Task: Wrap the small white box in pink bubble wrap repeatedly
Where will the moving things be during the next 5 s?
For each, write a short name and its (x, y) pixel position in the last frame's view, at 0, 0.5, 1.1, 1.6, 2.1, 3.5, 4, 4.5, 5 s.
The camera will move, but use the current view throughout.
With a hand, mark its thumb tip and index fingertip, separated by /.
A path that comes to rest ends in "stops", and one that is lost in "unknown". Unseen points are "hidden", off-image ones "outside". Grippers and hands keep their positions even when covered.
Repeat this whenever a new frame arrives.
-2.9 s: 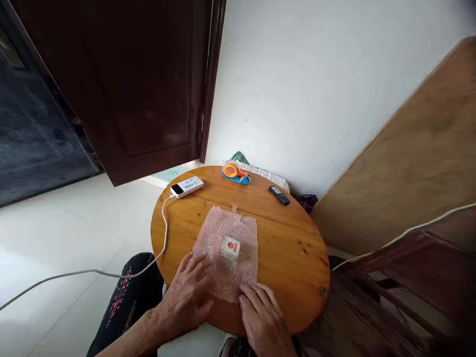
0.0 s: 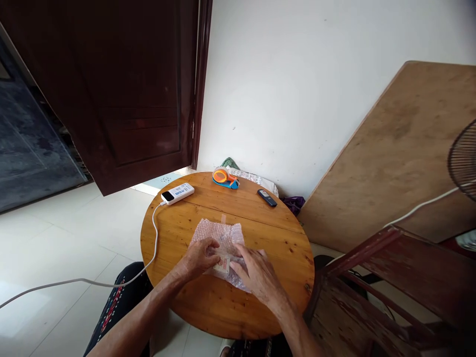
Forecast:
pink bubble wrap sheet: (222, 249) (219, 243) (216, 244) (217, 243) (226, 239) (229, 250) (229, 253) (224, 247) (222, 249)
left hand: (216, 259)/(218, 249) (217, 255)/(219, 251) (194, 255)/(190, 254) (205, 249)/(200, 252) (222, 256)/(218, 257) (219, 263)/(225, 261) (219, 265)/(225, 263) (221, 267)/(227, 260) (219, 271)/(222, 244)
right hand: (233, 260)/(231, 245) (224, 267)/(219, 260) (219, 268)/(213, 257) (217, 269)/(214, 261) (221, 268)/(217, 247) (238, 262)/(239, 248) (237, 263)/(237, 249) (229, 255)/(228, 246) (230, 270)/(226, 248)

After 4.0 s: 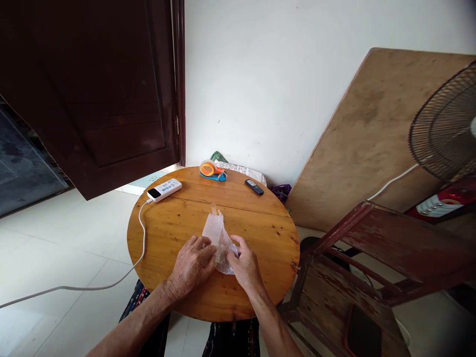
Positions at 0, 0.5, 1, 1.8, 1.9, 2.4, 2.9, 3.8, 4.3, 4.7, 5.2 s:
pink bubble wrap sheet: (220, 241) (215, 236) (213, 237) (215, 239) (215, 240) (217, 240) (216, 233) (217, 256) (216, 252) (216, 240) (216, 239)
left hand: (210, 253)/(216, 251) (213, 255)/(219, 248) (211, 259)/(212, 233) (210, 257)/(214, 237) (209, 257)/(216, 237) (212, 254)/(221, 252) (211, 252)/(222, 247) (211, 251)/(212, 245) (208, 253)/(214, 242) (216, 246)/(211, 222) (214, 249)/(212, 231)
right hand: (228, 249)/(228, 237) (219, 242)/(218, 234) (221, 257)/(217, 236) (228, 246)/(224, 230) (226, 245)/(219, 230) (226, 232)/(229, 224) (215, 226)/(216, 227) (222, 260)/(212, 250) (221, 252)/(215, 243) (217, 231)/(217, 238) (221, 227)/(219, 236)

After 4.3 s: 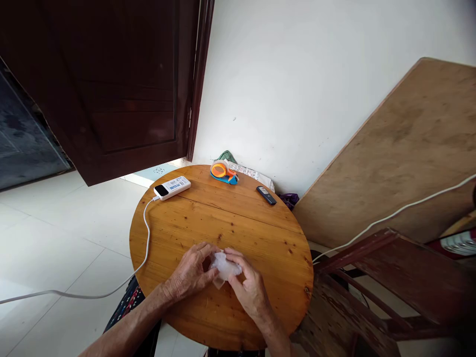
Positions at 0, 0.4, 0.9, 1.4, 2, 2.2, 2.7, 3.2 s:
pink bubble wrap sheet: (225, 267) (225, 252) (225, 252) (225, 254) (222, 253) stops
left hand: (215, 267)/(222, 255) (225, 261)/(220, 232) (223, 264)/(221, 242) (222, 266)/(225, 245) (221, 256)/(221, 242) (222, 254)/(216, 227) (222, 248)/(218, 228) (219, 244)/(219, 232)
right hand: (230, 268)/(224, 257) (226, 243)/(225, 250) (232, 240)/(228, 247) (227, 244)/(228, 248) (227, 240)/(227, 247) (227, 237)/(227, 247) (228, 237)/(226, 242) (232, 253)/(222, 248)

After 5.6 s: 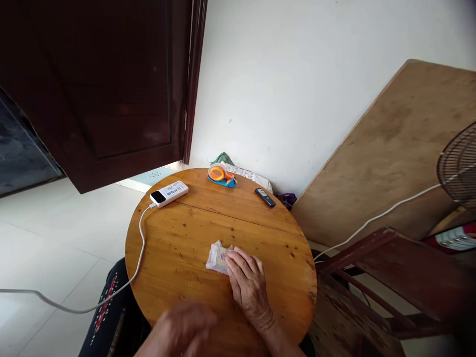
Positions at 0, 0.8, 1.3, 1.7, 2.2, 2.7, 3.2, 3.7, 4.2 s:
pink bubble wrap sheet: (219, 258) (225, 259) (223, 258) (223, 259) (221, 257) (223, 260) (225, 258) (223, 264) (221, 274)
left hand: (205, 330)/(211, 312) (218, 263)/(226, 262) (219, 263)/(227, 262) (219, 263)/(226, 263) (215, 267)/(216, 240) (223, 268)/(215, 239) (226, 273)/(220, 245) (213, 255)/(219, 259) (213, 261)/(219, 258)
right hand: (233, 270)/(223, 258) (239, 271)/(230, 261) (233, 268)/(225, 261) (235, 270)/(231, 255) (230, 261)/(225, 259) (235, 236)/(229, 238) (237, 218)/(232, 220) (233, 276)/(229, 283) (227, 265)/(233, 274)

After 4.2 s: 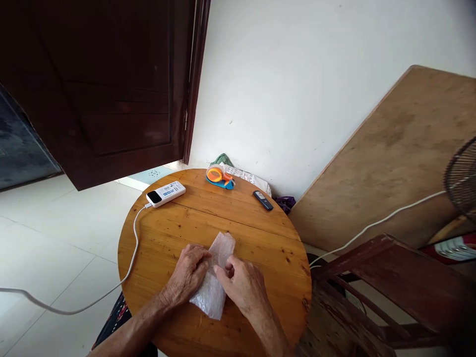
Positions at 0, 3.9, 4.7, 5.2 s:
pink bubble wrap sheet: (214, 276) (209, 263) (214, 266) (215, 260)
small white box with red logo: hidden (220, 268) (262, 254) (273, 255)
left hand: (207, 262)/(213, 259) (181, 274)/(190, 264) (221, 313)/(218, 258) (224, 308)/(221, 255)
right hand: (221, 266)/(227, 276) (234, 267)/(222, 261) (261, 261)/(259, 242) (233, 258)/(224, 244)

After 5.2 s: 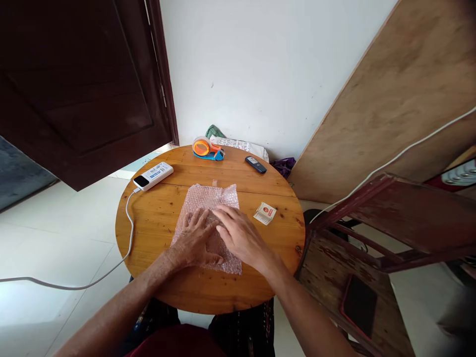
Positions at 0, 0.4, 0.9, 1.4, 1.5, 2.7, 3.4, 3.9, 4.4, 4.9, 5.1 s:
pink bubble wrap sheet: (208, 226) (209, 228) (207, 225) (207, 225) (207, 225) (208, 224) (212, 209) (214, 215) (210, 213) (210, 212) (213, 210)
small white box with red logo: (265, 213) (265, 213) (265, 213) (237, 209) (214, 212) (210, 221) (214, 220) (213, 228) hidden hidden hidden
left hand: (224, 264)/(218, 222) (209, 239)/(204, 208) (226, 264)/(227, 234) (233, 273)/(231, 236) (234, 277)/(232, 236) (202, 259)/(202, 237) (208, 216)/(207, 218) (204, 223)/(204, 223) (184, 218)/(185, 215) (186, 226)/(187, 225) (196, 220)/(197, 223)
right hand: (225, 222)/(215, 211) (226, 217)/(219, 204) (231, 214)/(226, 205) (240, 218)/(241, 203) (220, 221)/(218, 204) (226, 260)/(219, 259) (226, 212)/(230, 221) (231, 219)/(232, 221) (210, 232)/(204, 227) (202, 232)/(206, 230) (204, 232)/(203, 226)

